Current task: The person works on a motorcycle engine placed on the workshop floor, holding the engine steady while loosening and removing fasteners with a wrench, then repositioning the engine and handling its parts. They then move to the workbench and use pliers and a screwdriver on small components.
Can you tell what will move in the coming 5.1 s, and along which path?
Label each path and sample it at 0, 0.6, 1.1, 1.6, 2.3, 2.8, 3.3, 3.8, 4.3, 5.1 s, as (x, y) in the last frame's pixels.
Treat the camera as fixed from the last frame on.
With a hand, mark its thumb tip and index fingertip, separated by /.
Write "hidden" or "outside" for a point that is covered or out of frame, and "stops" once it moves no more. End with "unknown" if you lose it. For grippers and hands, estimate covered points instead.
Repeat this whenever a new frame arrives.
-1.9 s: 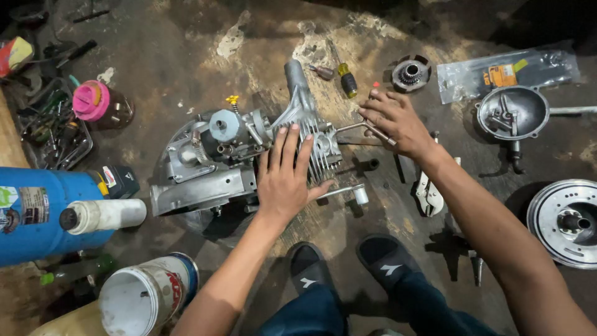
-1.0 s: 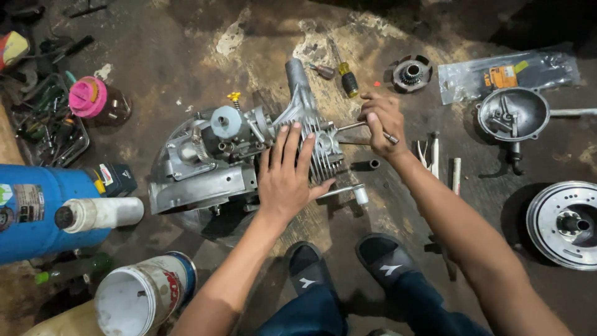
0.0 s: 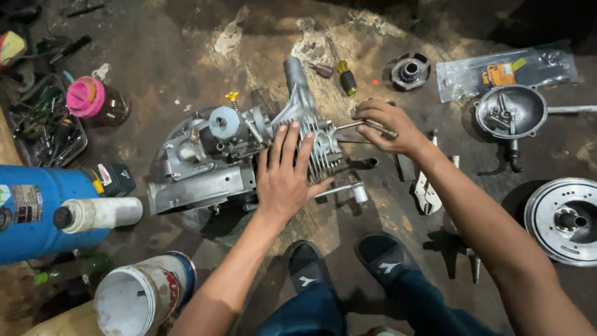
Y-shaped metal socket wrench: (367, 122) (366, 121) (368, 123) (377, 117) (369, 115) (372, 109) (374, 109) (378, 112) (374, 115) (370, 117)
right hand: (360, 126)/(355, 119) (360, 101)/(359, 121) (356, 124)/(359, 127) (364, 121)/(364, 116) (357, 114)/(359, 116) (372, 109)/(368, 108) (362, 108)/(385, 94) (371, 107)/(366, 116) (363, 121)/(357, 113) (361, 116)/(354, 107)

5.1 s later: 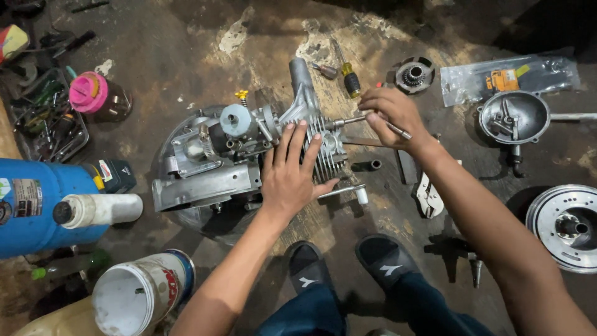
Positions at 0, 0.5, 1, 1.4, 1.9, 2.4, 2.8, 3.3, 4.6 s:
Y-shaped metal socket wrench: (376, 117) (376, 116) (375, 114) (376, 112) (393, 135) (380, 154) (376, 157) (379, 152) (400, 144)
right hand: (368, 115)/(361, 106) (373, 97)/(369, 114) (369, 97)/(369, 120) (367, 100)/(371, 122) (384, 127)/(391, 135) (370, 155)/(374, 153) (371, 159)/(371, 152) (366, 138)/(377, 152) (385, 137)/(397, 150)

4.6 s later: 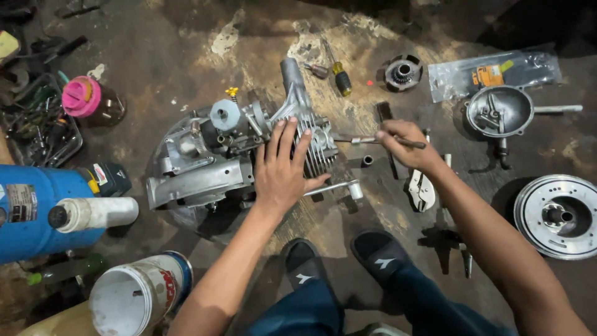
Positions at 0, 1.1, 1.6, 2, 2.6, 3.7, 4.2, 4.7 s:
Y-shaped metal socket wrench: (389, 139) (366, 114) (363, 114) (362, 114) (365, 113) (365, 105) stops
left hand: (331, 170)/(308, 130) (329, 167)/(306, 128) (330, 169)/(299, 122) stops
right hand: (374, 133)/(386, 145) (350, 118)/(354, 110) (349, 117)/(344, 109) (351, 121)/(353, 109) (360, 114)/(357, 106) (360, 108)/(355, 108) (360, 99)/(362, 96) (357, 99)/(365, 90)

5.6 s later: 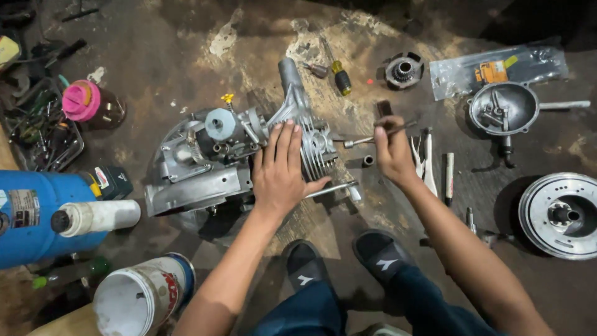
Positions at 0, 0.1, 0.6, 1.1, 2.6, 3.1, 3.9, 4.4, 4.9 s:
Y-shaped metal socket wrench: (382, 135) (376, 147) (369, 152) (366, 150) (370, 126) (361, 122) (359, 123) stops
left hand: (335, 173)/(299, 126) (334, 170)/(299, 126) (332, 172)/(297, 128) (330, 176)/(296, 128) (333, 175)/(298, 130) (335, 176)/(299, 131) (337, 173)/(300, 128) (334, 178)/(299, 134) (332, 183)/(298, 139)
right hand: (378, 131)/(376, 125) (374, 143)/(371, 137) (365, 151)/(362, 147) (362, 142)/(366, 144) (368, 121)/(368, 118) (356, 118)/(354, 117) (350, 120)/(356, 122) (356, 117)/(362, 111) (353, 120)/(359, 118)

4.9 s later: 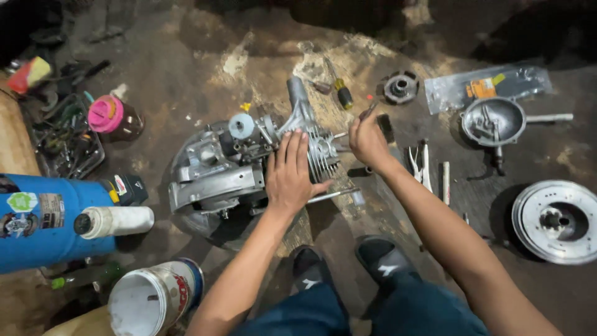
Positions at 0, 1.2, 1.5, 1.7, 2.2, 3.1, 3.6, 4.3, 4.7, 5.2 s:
Y-shaped metal socket wrench: (357, 125) (372, 155) (368, 159) (368, 158) (365, 156) (362, 153) (363, 155) (360, 120) stops
left hand: (336, 177)/(305, 135) (319, 184)/(301, 136) stops
right hand: (356, 122)/(361, 121) (370, 150)/(368, 145) (364, 157)/(362, 153) (363, 155)/(361, 152) (361, 153)/(359, 151) (360, 147)/(369, 139) (360, 152)/(362, 143) (358, 113)/(357, 108) (359, 112)/(356, 107) (356, 111)/(351, 110)

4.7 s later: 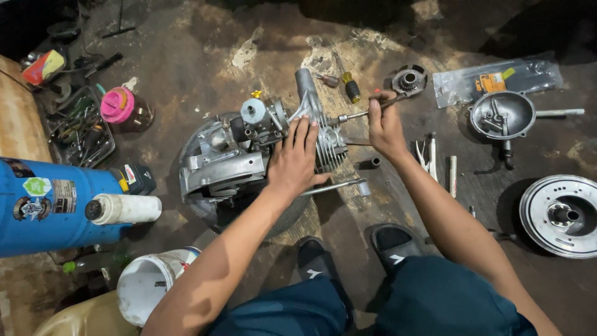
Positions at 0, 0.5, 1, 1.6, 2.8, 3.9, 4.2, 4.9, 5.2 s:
Y-shaped metal socket wrench: (376, 109) (374, 109) (373, 111) (369, 109) (383, 135) (400, 124) (419, 130) (326, 236) (328, 230)
silver motorcycle engine: (262, 150) (261, 150) (262, 151) (264, 152) (261, 153) (253, 172) (253, 172) (261, 171) (268, 162)
left hand: (326, 175)/(315, 122) (328, 174)/(315, 122) (326, 176)/(315, 123) (326, 177)/(315, 124) (325, 177)/(314, 124) (238, 186)/(232, 172) (119, 207)/(115, 197) (184, 196)/(176, 181) (206, 192)/(195, 176)
right hand: (374, 101)/(371, 97) (372, 101)/(367, 99) (372, 102)/(369, 97) (369, 103)/(388, 89) (382, 126)/(387, 120) (404, 131)/(403, 119) (424, 150)/(425, 127) (330, 231)/(333, 232) (333, 237)/(336, 237)

